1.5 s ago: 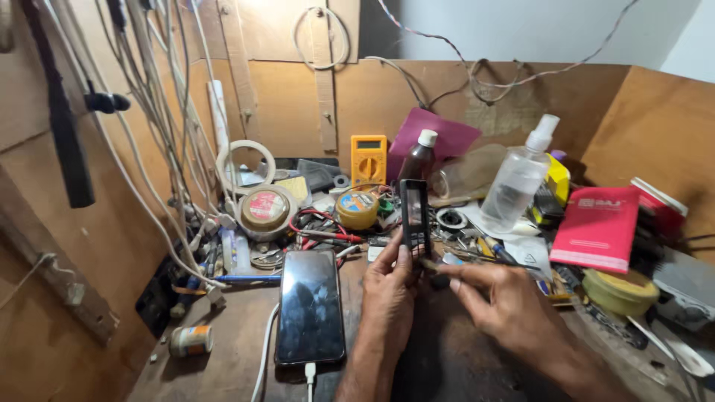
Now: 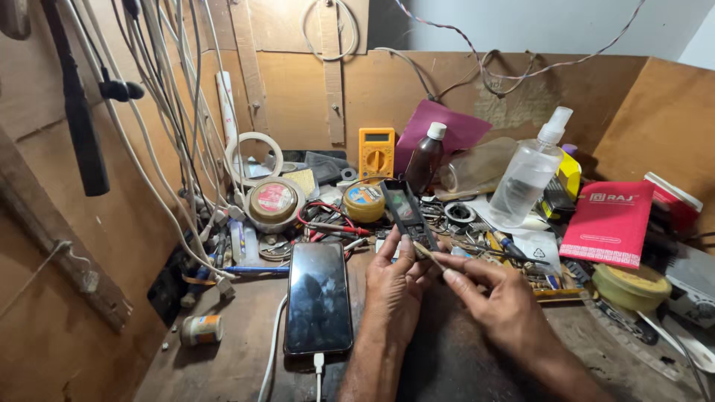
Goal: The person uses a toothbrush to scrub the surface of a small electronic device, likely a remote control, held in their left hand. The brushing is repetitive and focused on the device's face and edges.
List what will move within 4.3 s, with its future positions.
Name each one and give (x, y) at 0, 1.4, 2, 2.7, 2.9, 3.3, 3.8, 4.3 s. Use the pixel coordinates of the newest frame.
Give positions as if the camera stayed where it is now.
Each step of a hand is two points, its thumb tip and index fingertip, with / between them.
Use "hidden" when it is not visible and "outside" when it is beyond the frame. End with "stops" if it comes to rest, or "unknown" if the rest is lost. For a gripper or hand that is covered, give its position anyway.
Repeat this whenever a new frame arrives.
black phone front casing: (409, 218) (416, 218) (413, 218) (411, 225) (414, 223) (416, 219) (400, 220) (400, 235)
green and white toothbrush: (445, 267) (458, 263) (455, 265) (462, 253) (437, 278) (455, 266) (493, 247) (452, 262)
left hand: (406, 241)/(411, 226) (412, 243)/(415, 225) (412, 246)/(415, 229) (402, 241)/(409, 223) (401, 240)/(408, 222) (403, 242)/(409, 220) (395, 230)/(413, 230) (394, 229)/(406, 233)
right hand: (446, 280)/(435, 261) (458, 282)/(451, 261) (459, 277)/(457, 258) (467, 272)/(460, 260) (443, 289)/(436, 271) (452, 282)/(448, 267) (493, 262)/(492, 242) (444, 275)/(444, 244)

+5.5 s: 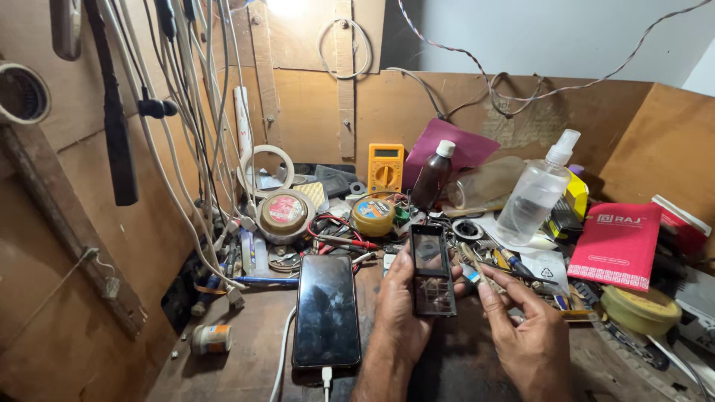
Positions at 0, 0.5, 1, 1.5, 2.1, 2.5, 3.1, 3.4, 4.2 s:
green and white toothbrush: (492, 288) (471, 271) (433, 256) (457, 261) (464, 317) (450, 267) (463, 273) (422, 271) (433, 282)
left hand: (401, 252)/(424, 239) (414, 260)/(414, 236) (415, 264)/(411, 237) (405, 255)/(415, 240) (409, 256)/(404, 232) (404, 257)/(406, 233) (400, 258)/(407, 234) (410, 262)/(417, 246) (407, 256)/(416, 252)
right hand: (480, 289)/(483, 266) (461, 272)/(465, 252) (440, 274)/(432, 253) (458, 272)/(453, 252) (463, 318)/(461, 298) (446, 271)/(444, 256) (466, 288)/(463, 264) (432, 282)/(422, 257) (448, 295)/(440, 269)

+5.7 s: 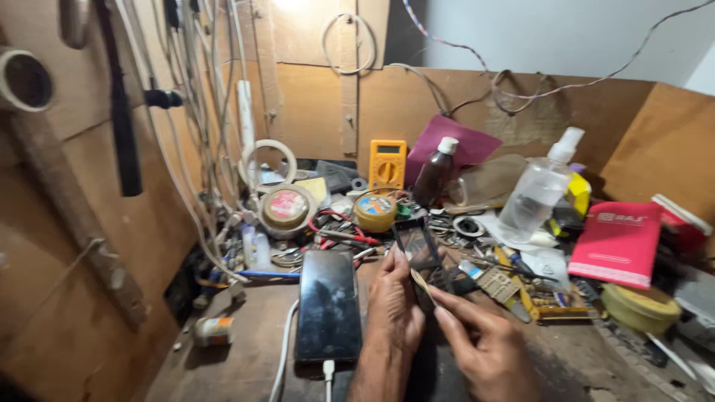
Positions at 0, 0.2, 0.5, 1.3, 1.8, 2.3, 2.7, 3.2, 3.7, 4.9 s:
black phone front casing: (423, 262) (425, 264) (424, 260) (428, 258) (422, 254) (418, 254) (421, 258) (411, 252) (416, 253) (421, 260)
green and white toothbrush: (436, 300) (463, 312) (446, 299) (483, 294) (444, 318) (444, 317) (491, 282) (443, 293) (455, 291) (446, 280)
left hand: (403, 250)/(414, 238) (397, 248)/(412, 239) (395, 246)/(418, 236) (402, 242)/(425, 231) (401, 241)/(410, 223) (401, 239)/(407, 218) (387, 241)/(404, 230) (391, 240)/(407, 225) (392, 243)/(400, 223) (397, 249)/(404, 231)
right hand: (448, 315)/(443, 289) (469, 322)/(460, 297) (451, 317)/(447, 287) (495, 311)/(491, 292) (464, 324)/(457, 298) (454, 325)/(447, 302) (486, 301)/(481, 274) (450, 315)/(444, 276) (452, 316)/(445, 283) (443, 295)/(435, 257)

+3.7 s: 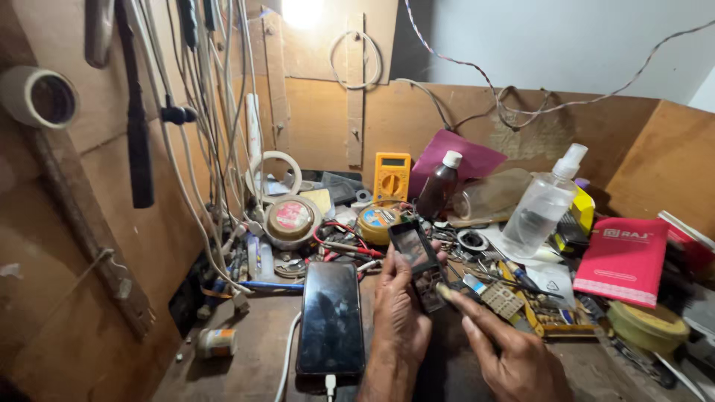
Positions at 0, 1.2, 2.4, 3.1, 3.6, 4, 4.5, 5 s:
black phone front casing: (420, 266) (425, 273) (421, 274) (426, 280) (426, 279) (427, 276) (429, 274) (423, 277)
green and white toothbrush: (458, 305) (450, 294) (461, 290) (495, 294) (453, 303) (460, 297) (446, 305) (440, 305)
left hand: (396, 255)/(404, 235) (401, 261)/(408, 244) (400, 260)/(406, 248) (401, 263)/(411, 251) stops
right hand: (456, 330)/(448, 296) (446, 308)/(438, 271) (471, 305)/(456, 284) (490, 302)/(475, 280) (450, 315)/(443, 288) (450, 313)/(443, 281) (442, 314)/(434, 278) (448, 315)/(443, 280)

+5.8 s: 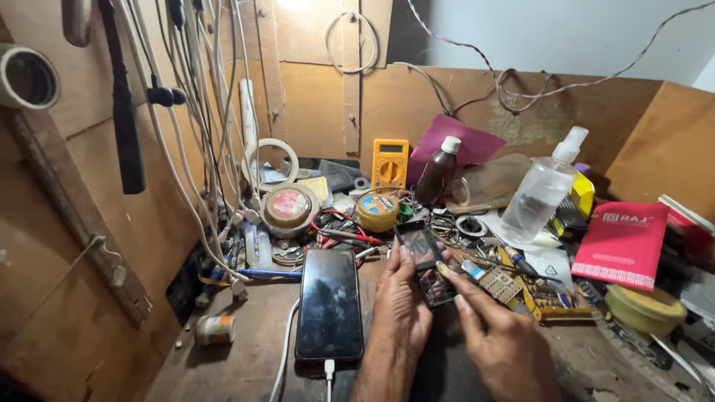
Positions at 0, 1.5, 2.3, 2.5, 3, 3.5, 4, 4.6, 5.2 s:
black phone front casing: (427, 265) (424, 272) (427, 276) (427, 278) (425, 278) (428, 277) (433, 282) (426, 267) (426, 275)
green and white toothbrush: (457, 286) (479, 304) (490, 315) (490, 315) (490, 315) (493, 282) (455, 254) (429, 276) (440, 284)
right hand: (459, 304)/(455, 278) (493, 297)/(509, 305) (523, 258)/(533, 261) (524, 247)/(528, 243) (507, 262)/(519, 260) (495, 289)/(502, 285) (453, 267)/(452, 249) (433, 297)/(425, 269) (439, 307)/(436, 269)

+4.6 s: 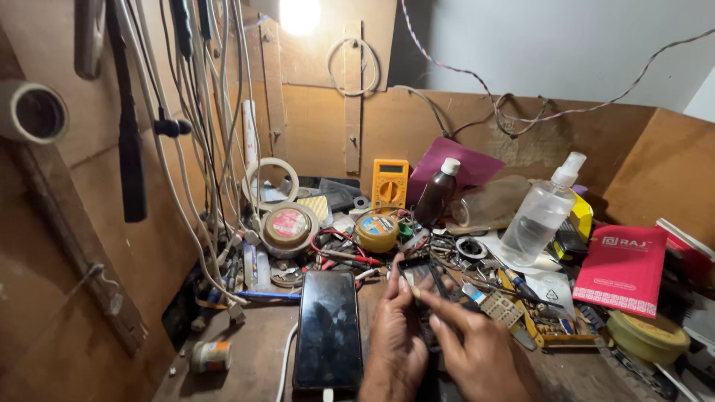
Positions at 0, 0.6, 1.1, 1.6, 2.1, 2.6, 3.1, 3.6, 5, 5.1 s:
black phone front casing: (427, 293) (426, 300) (428, 307) (424, 301) (416, 299) (422, 302) (419, 305) (418, 306) (430, 313) (427, 302)
green and white toothbrush: (430, 304) (441, 312) (484, 319) (522, 383) stops
left hand: (404, 281)/(400, 255) (399, 278)/(397, 255) (401, 284)/(395, 260) (405, 283)/(414, 276) (399, 284)/(414, 274) (401, 284)/(412, 275) (401, 286)/(414, 279) (407, 287)/(421, 279) (407, 282)/(426, 278) (410, 280)/(429, 276)
right hand: (434, 324)/(425, 295) (440, 334)/(437, 295) (488, 317)/(505, 304) (417, 327)/(443, 270) (411, 322)/(431, 271) (425, 328)/(442, 283) (424, 325)/(433, 285) (428, 311)/(448, 273) (426, 320)/(439, 285) (425, 317)/(423, 286)

